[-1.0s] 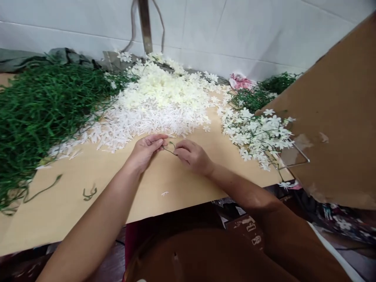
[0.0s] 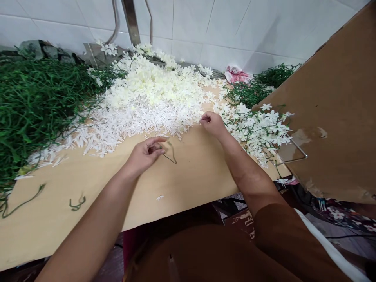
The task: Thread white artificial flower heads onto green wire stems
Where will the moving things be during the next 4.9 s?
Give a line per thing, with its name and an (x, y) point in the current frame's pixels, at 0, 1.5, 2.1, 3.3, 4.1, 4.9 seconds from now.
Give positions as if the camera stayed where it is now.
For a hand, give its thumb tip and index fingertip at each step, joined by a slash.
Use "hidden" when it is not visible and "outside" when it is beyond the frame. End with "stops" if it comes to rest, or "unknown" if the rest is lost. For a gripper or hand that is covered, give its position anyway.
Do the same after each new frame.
forked green wire stem: (171, 154) (165, 166) stops
white artificial flower head: hidden (200, 130) (197, 133) (166, 141) stops
left hand: (167, 150)/(168, 141) (167, 156)/(167, 158) (166, 149)/(167, 145) (176, 146)/(168, 153) (170, 147)/(166, 155) (169, 148)/(164, 156)
right hand: (201, 121)/(202, 122) (201, 127)/(202, 123) (199, 132)/(198, 132) (173, 142)/(172, 139) (173, 142)/(172, 141) (171, 143)/(171, 142)

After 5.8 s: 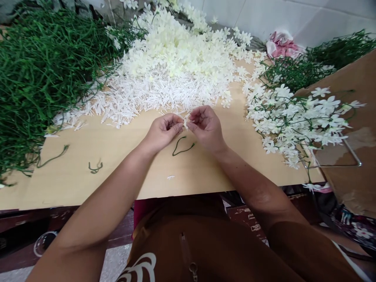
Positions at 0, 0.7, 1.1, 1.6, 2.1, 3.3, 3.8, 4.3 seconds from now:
forked green wire stem: (180, 147) (180, 147) (176, 142) (181, 139) (181, 139) (179, 139) stops
white artificial flower head: (186, 123) (184, 124) (193, 125) (189, 129) (189, 128) (184, 130) (187, 126) (186, 128)
left hand: (184, 125)/(183, 125) (186, 125)/(181, 125) (180, 139)/(176, 138) (180, 133)/(182, 133) (182, 131)/(181, 136) (184, 128)/(177, 132) (191, 124)/(179, 137) (189, 126)/(178, 138)
right hand: (184, 123)/(192, 115) (180, 127)/(188, 128) (189, 126)/(196, 128) (186, 133)/(192, 131) (186, 130)/(192, 131) (180, 132)/(188, 133) (184, 130)/(190, 130) (179, 133)/(189, 132)

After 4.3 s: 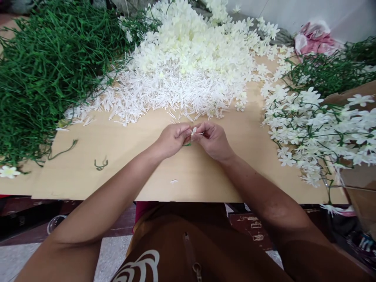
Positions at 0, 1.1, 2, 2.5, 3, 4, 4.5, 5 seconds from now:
forked green wire stem: (187, 142) (187, 145) (169, 117) (150, 105) (151, 118) (156, 120) stops
white artificial flower head: (194, 132) (193, 135) (175, 110) (157, 103) (148, 104) hidden hidden hidden
white artificial flower head: hidden hidden hidden hidden hidden (232, 112) (218, 116) (215, 115)
left hand: (198, 130)/(185, 141) (197, 133)/(184, 145) (172, 120)/(171, 122) (156, 108)/(153, 105) (141, 105)/(143, 100) (234, 102)/(218, 103) (222, 118)/(210, 119) (214, 116)/(209, 120)
right hand: (186, 137)/(197, 136) (186, 140)/(197, 139) (221, 106)/(219, 103) (233, 102)/(231, 97) (243, 102)/(241, 102) (241, 109)/(238, 113) (226, 117)/(225, 117) (223, 118)/(221, 117)

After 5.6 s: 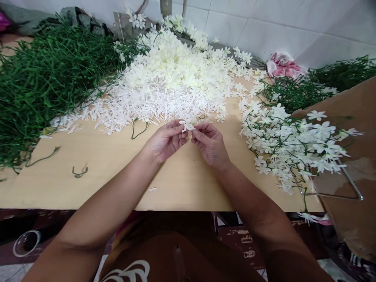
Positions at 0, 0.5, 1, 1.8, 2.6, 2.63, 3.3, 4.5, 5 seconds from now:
forked green wire stem: (138, 129) (138, 129) (138, 129) (138, 129) (138, 129) (138, 129) hidden (178, 146) (176, 149)
white artificial flower head: (187, 125) (189, 126) (187, 126) (189, 129) (191, 131) (191, 131) (189, 138) stops
left hand: (188, 127)/(184, 125) (190, 128)/(184, 126) (188, 127)/(181, 124) (188, 130)/(185, 126) (188, 131)/(187, 129) (188, 131)/(187, 129) (156, 128)/(154, 126) (187, 139)/(182, 139) (188, 139)/(181, 140)
right hand: (192, 131)/(196, 129) (190, 133)/(192, 130) (187, 134)/(191, 133) (190, 135)/(194, 132) (190, 134)/(193, 134) (189, 134)/(193, 134) (189, 137)/(191, 140) (190, 136)/(192, 137) (185, 140)/(192, 139)

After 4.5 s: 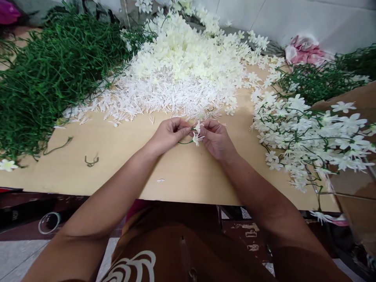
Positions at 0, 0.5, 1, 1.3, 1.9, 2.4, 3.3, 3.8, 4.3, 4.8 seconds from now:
forked green wire stem: (186, 138) (184, 141) (181, 147) (180, 146) (182, 144) (183, 141) (181, 144) (182, 144) (183, 142) (184, 142)
white artificial flower head: (196, 139) (195, 144) (192, 151) (192, 149) (192, 149) (194, 145) (192, 148) (191, 148) (194, 145) (195, 145)
white artificial flower head: (198, 128) (197, 129) (192, 137) (193, 136) (195, 135) (196, 132) (195, 134) (192, 136) (194, 132) (193, 133)
left hand: (195, 131)/(190, 131) (197, 131)/(189, 132) (190, 136)/(186, 135) (189, 136)/(185, 136) (195, 136)/(189, 136) (194, 133)/(191, 134) (194, 135)/(188, 136) (191, 138)/(186, 137) (194, 131)/(187, 136) (193, 131)/(183, 140)
right hand: (199, 128)/(201, 130) (194, 132)/(200, 131) (187, 139)/(196, 139) (187, 140)/(196, 137) (191, 142)/(199, 138) (195, 134)/(199, 136) (189, 139)/(199, 136) (185, 141)/(196, 138) (188, 136)/(197, 133) (187, 135)/(196, 133)

